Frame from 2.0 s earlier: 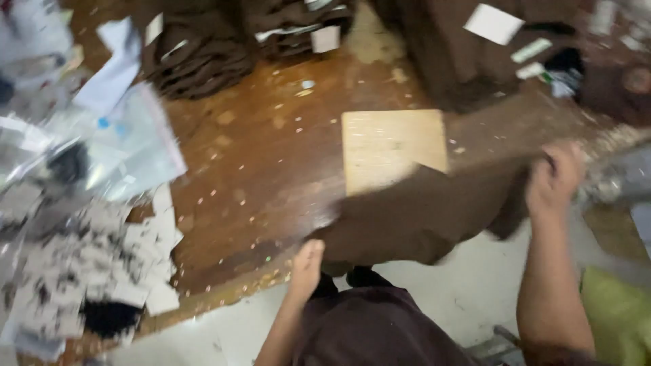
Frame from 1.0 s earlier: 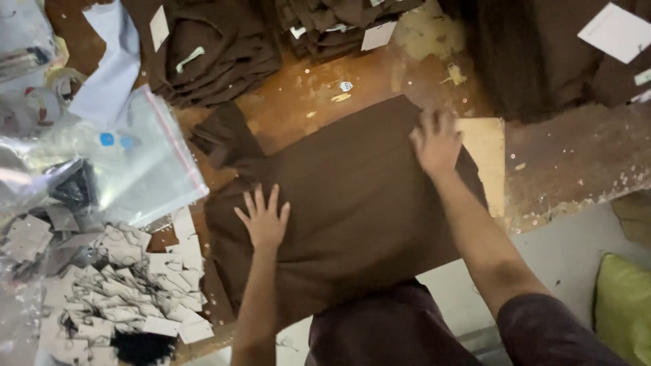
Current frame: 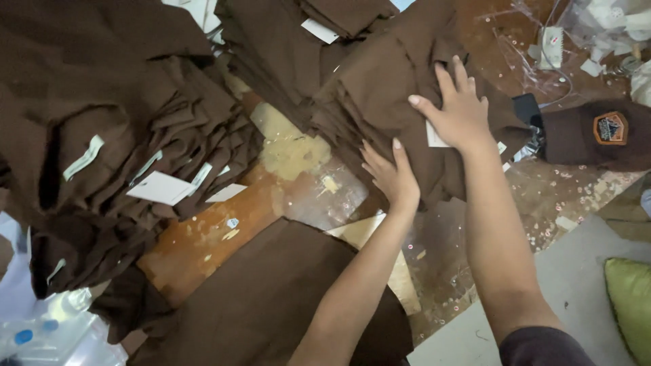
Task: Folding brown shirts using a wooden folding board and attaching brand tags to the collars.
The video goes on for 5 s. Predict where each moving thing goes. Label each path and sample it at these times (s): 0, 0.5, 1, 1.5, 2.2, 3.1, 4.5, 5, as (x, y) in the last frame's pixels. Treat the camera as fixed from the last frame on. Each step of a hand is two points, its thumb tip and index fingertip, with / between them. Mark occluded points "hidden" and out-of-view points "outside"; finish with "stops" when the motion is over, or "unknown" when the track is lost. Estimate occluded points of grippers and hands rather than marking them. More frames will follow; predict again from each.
brown shirt: (270, 305) (270, 305) (270, 305) (270, 305) (270, 305) (282, 343) outside (255, 365)
wooden folding board: (381, 254) (381, 254) (381, 254) (463, 242) outside outside stops
left hand: (394, 142)/(365, 143) (370, 180)/(352, 159) (316, 354)/(301, 334) outside outside outside outside outside
right hand: (413, 97)/(437, 65) (418, 93)/(439, 58) (411, 270)/(418, 276) (463, 285)/(467, 278) outside outside outside (332, 361)/(347, 329)

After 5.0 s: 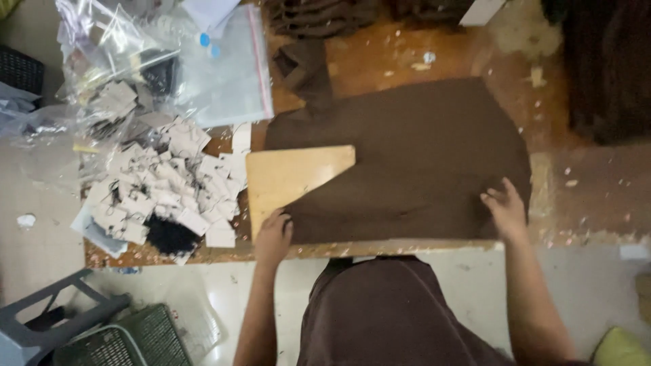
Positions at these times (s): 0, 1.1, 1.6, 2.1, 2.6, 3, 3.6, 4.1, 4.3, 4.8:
brown shirt: (407, 168) (395, 186) (382, 196) (379, 204) (382, 201) (390, 201) (387, 195) (387, 195) (391, 197) (376, 200)
left hand: (291, 223)/(289, 217) (291, 199)/(290, 191) (287, 204)/(288, 200) (323, 228)/(327, 225) (299, 230)/(300, 221) (296, 233)/(294, 230) (384, 212)/(363, 203) (493, 220)/(496, 207) (536, 254)/(517, 223) (453, 238)/(444, 232)
right hand: (485, 196)/(505, 182) (418, 167)/(427, 149) (367, 171)/(379, 159) (349, 314)/(320, 309) (333, 130)/(361, 117) (334, 192)/(342, 172) (499, 177)/(504, 158) (514, 182)/(509, 160) (510, 177)/(514, 150) (472, 191)/(460, 179)

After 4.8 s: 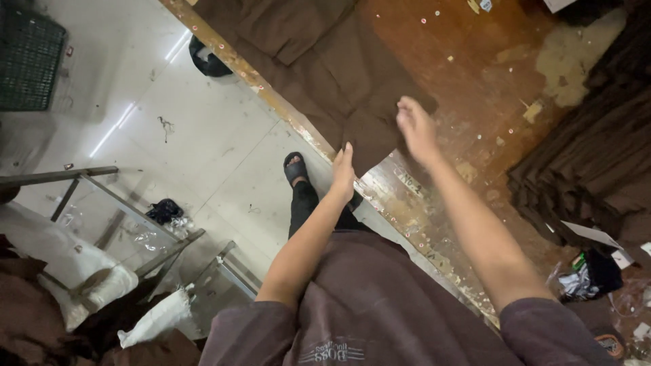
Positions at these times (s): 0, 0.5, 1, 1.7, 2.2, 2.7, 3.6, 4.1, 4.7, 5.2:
brown shirt: (325, 71) (315, 58) (273, 20) (298, 26) (305, 40) (310, 22) outside stops
wooden folding board: outside outside outside (366, 53) (363, 92) (406, 140) (436, 100) stops
white brand tag with string: hidden hidden hidden hidden hidden hidden hidden outside outside (277, 67)
left hand: (350, 140)/(349, 142) (348, 162)/(347, 130) outside/(192, 5) (234, 75)/(232, 63) (261, 88)/(254, 83) (277, 79)/(271, 82) outside outside outside (274, 55)/(285, 55)
right hand: (402, 117)/(403, 100) (375, 119)/(370, 113) outside outside (347, 100)/(349, 106) (446, 175)/(444, 173) outside outside outside (354, 58)/(349, 72)

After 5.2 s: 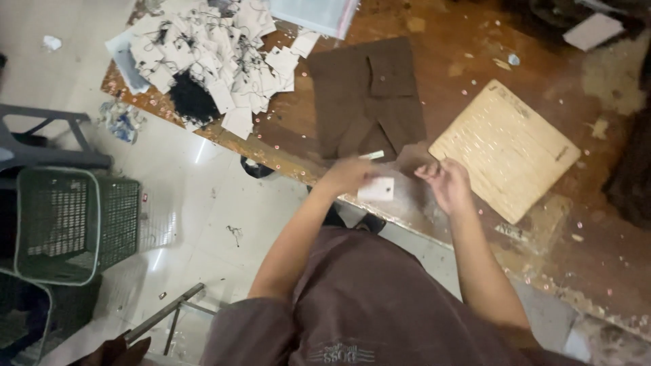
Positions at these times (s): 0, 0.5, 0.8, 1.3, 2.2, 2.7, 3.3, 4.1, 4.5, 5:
white brand tag with string: (376, 189) (393, 197) (404, 189) (400, 187) (384, 189) (374, 190) hidden hidden (374, 186) (370, 185)
left hand: (374, 182)/(378, 176) (364, 150)/(365, 141) (369, 154)/(366, 147) (371, 166)/(375, 165) (368, 153)/(364, 134) (375, 173)/(383, 150) (371, 172)/(381, 154) (375, 170)/(382, 150) (374, 169)/(382, 150) (361, 163)/(358, 149)
right hand: (443, 162)/(442, 174) (387, 172)/(388, 168) (381, 169)/(377, 173) (372, 169)/(372, 167) (385, 195)/(386, 191) (380, 179)/(382, 174) (379, 172)/(377, 170) (381, 168)/(381, 165) (379, 169)/(378, 165) (370, 198)/(382, 192)

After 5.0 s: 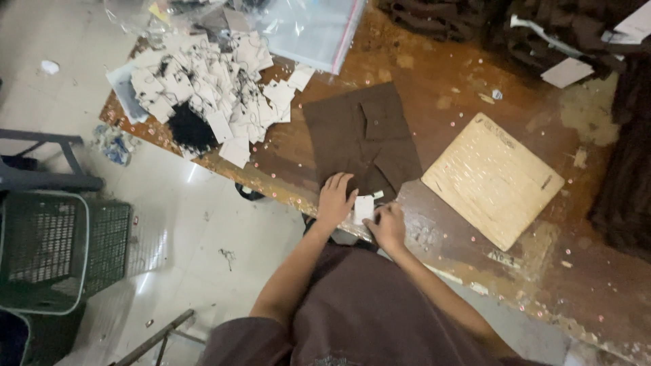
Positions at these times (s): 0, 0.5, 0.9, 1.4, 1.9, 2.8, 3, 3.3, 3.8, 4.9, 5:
brown shirt: (362, 140) (363, 123) (363, 118) outside outside hidden hidden hidden hidden outside outside
white brand tag with string: (364, 209) (350, 138) (345, 135) (392, 16) outside stops
left hand: (356, 189)/(352, 175) (326, 150)/(328, 141) (336, 139)/(307, 126) (374, 13)/outside outside outside outside outside outside (427, 312)/(411, 305) (433, 316)/(413, 299)
right hand: (364, 222)/(376, 216) (382, 134)/(389, 115) (399, 132)/(421, 131) outside/(486, 7) outside outside outside outside outside outside outside

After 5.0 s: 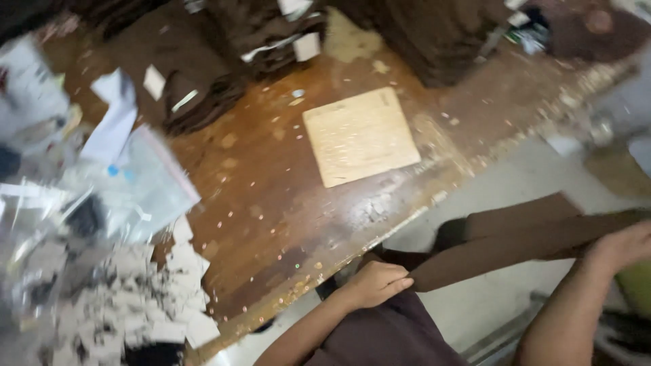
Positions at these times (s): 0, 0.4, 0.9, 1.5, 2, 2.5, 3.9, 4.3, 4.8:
wooden folding board: (361, 136) (361, 136) (361, 136) (361, 136) (387, 84) (411, 73) (241, 219) stops
brown shirt: (514, 242) (387, 155) (321, 196) (314, 188) (320, 185) (320, 185) (331, 181) (315, 166) (318, 166)
left hand: (410, 280)/(390, 285) (301, 284)/(304, 301) (247, 263)/(236, 251) (248, 176)/(234, 169) (333, 175)/(324, 161) (233, 257)/(224, 247) (290, 329)/(291, 332) (204, 264)/(191, 258) (237, 313)/(229, 314)
right hand: outside/(650, 206) (287, 100)/(286, 101) (301, 196)/(295, 177) (353, 126)/(357, 108) (391, 111)/(407, 106) (433, 87)/(431, 84) (401, 227)/(396, 228) (391, 174)/(398, 173) (305, 273)/(302, 241)

